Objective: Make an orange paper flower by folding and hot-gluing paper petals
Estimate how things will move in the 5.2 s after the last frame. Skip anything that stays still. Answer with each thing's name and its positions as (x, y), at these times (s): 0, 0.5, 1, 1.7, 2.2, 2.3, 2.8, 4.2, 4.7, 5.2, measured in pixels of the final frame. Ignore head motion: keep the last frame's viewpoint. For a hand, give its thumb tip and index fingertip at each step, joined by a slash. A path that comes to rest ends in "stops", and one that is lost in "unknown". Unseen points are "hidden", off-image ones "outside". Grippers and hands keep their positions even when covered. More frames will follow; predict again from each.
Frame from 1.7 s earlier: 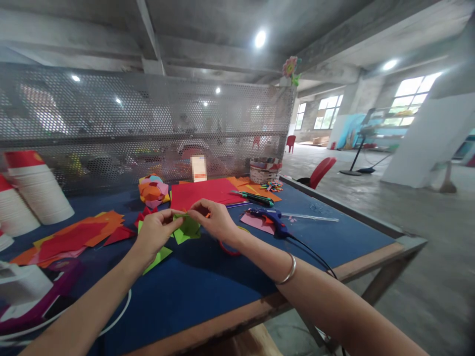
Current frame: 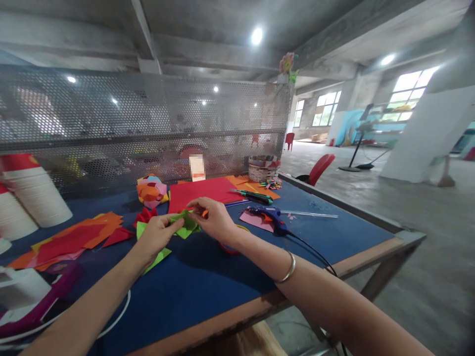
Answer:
left hand: (194, 225)/(190, 221) (194, 221)/(188, 220) (190, 216)/(186, 218) (191, 220)/(186, 218) (192, 222)/(186, 221) (192, 221)/(186, 221) (186, 222)/(186, 223) (180, 215)/(180, 222) (178, 214)/(177, 215) (189, 217)/(184, 218)
right hand: (189, 215)/(186, 209) (190, 215)/(186, 217) (195, 216)/(186, 220) (194, 217)/(185, 220) (192, 217)/(185, 218) (189, 216)/(186, 216) (191, 218)/(189, 220) (188, 219)/(187, 211) (193, 214)/(197, 216) (191, 218)/(190, 219)

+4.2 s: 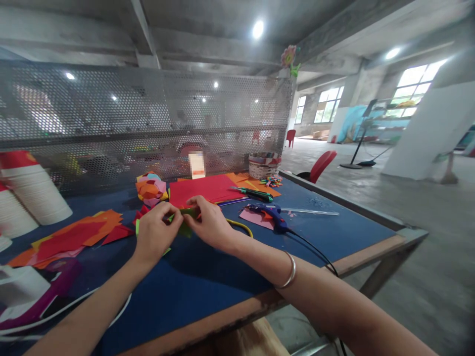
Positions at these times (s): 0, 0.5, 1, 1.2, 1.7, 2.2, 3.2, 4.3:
folded green paper piece: (187, 219) (184, 213) (183, 225) (182, 224) (180, 224) (183, 226) (184, 234) (188, 221)
left hand: (178, 213)/(178, 220) (176, 212)/(176, 213) (188, 214)/(183, 216) (187, 215)/(183, 215) (188, 219)/(183, 217) (188, 217)/(184, 217) (185, 222)/(187, 223) (186, 220)/(183, 214)
right hand: (186, 217)/(186, 209) (192, 212)/(196, 213) (190, 216)/(189, 217) (189, 215)/(185, 212) (191, 218)/(183, 220) (187, 216)/(187, 217) (191, 222)/(190, 224) (197, 214)/(195, 214)

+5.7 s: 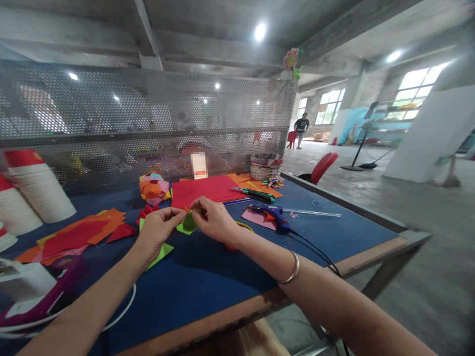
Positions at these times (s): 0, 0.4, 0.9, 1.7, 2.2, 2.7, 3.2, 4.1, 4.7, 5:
left hand: (192, 215)/(186, 216) (190, 219)/(188, 218) (190, 219)/(189, 221) (194, 220)/(192, 225) (184, 212)/(180, 214) (196, 223)/(193, 218) (197, 223)/(194, 223) (197, 225)/(192, 224) (196, 222)/(194, 218) (197, 222)/(195, 217)
right hand: (194, 214)/(189, 211) (194, 218)/(190, 218) (194, 218)/(193, 219) (195, 220)/(191, 223) (194, 215)/(195, 214) (196, 220)/(190, 214) (198, 218)/(196, 218) (200, 212)/(196, 217) (281, 215)/(283, 221) (283, 219)/(295, 227)

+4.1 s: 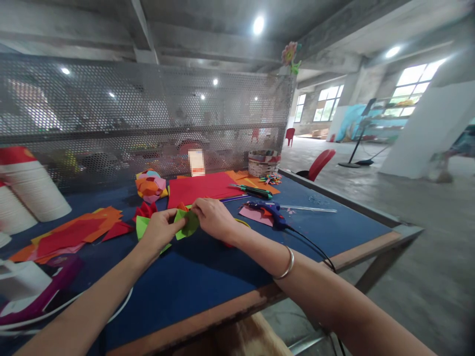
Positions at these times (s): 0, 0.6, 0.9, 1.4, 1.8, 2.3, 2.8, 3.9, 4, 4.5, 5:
folded green paper piece: (186, 223) (187, 222) (186, 223) (187, 223) (215, 234) (257, 237) (206, 209) (183, 214) stops
blue hot glue gun: (272, 210) (270, 209) (270, 209) (268, 208) (264, 206) (271, 190) (246, 174) (218, 202) stops
left hand: (194, 222)/(188, 221) (192, 219)/(191, 215) (193, 219)/(191, 214) (195, 221)/(191, 216) (221, 225)/(224, 225) (255, 228)/(256, 233) (213, 202)/(208, 208) (190, 209)/(186, 213) (191, 209)/(187, 213) (190, 209)/(187, 211) (189, 208)/(187, 208)
right hand: (196, 209)/(193, 214) (277, 211)/(279, 217) (280, 215)/(291, 223) (270, 218)/(285, 220) (266, 215)/(272, 219) (269, 200)/(275, 203) (239, 186)/(242, 178) (209, 213)/(212, 213) stops

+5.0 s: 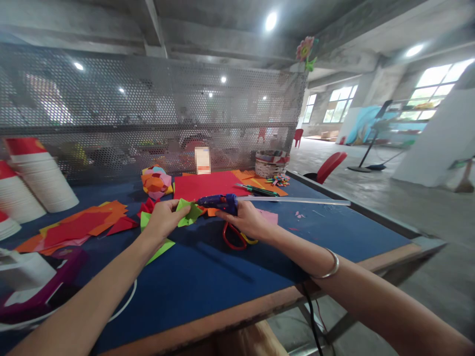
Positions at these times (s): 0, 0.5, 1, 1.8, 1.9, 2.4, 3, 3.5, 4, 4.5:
folded green paper piece: (189, 212) (187, 211) (191, 212) (208, 228) (207, 228) (206, 229) (206, 229) (201, 225) (199, 222) (205, 226)
blue hot glue gun: (224, 203) (224, 202) (232, 189) (228, 193) (228, 193) (223, 196) (223, 196) (234, 191) (233, 191) (229, 193)
left hand: (195, 206)/(192, 206) (194, 205)/(191, 207) (200, 207)/(196, 209) (220, 222)/(216, 224) (220, 222)/(216, 224) (218, 223)/(215, 225) (218, 227)/(214, 225) (211, 219)/(206, 223) (206, 216)/(203, 217) (214, 220)/(209, 221)
right hand: (216, 213)/(219, 213) (216, 213)/(222, 215) (221, 202)/(228, 207) (212, 218)/(220, 211) (213, 217)/(220, 211) (212, 218)/(218, 207) (212, 217)/(216, 211) (219, 208)/(225, 209) (218, 209)/(225, 210) (213, 215)/(220, 213)

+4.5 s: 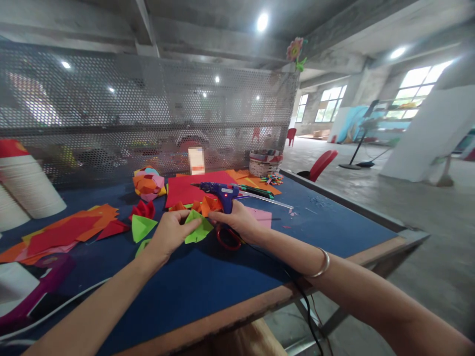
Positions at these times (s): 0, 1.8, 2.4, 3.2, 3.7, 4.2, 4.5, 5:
folded green paper piece: (198, 227) (200, 229) (199, 227) (200, 229) (201, 230) (202, 229) (185, 215) (182, 213)
blue hot glue gun: (223, 193) (218, 196) (221, 195) (217, 196) (218, 195) (222, 192) (223, 192) (220, 204)
left hand: (207, 221)/(203, 222) (205, 221)/(201, 224) (204, 224)/(205, 212) (204, 219)/(197, 219) (207, 224)/(207, 223) (208, 222)/(205, 221) (191, 213)/(188, 212) (189, 210)/(184, 210)
right hand: (206, 216)/(214, 214) (205, 219)/(209, 211) (205, 220)/(211, 210) (206, 224)/(211, 208) (206, 223)/(212, 209) (208, 212)/(213, 204) (217, 212)/(221, 207) (208, 214)/(211, 213)

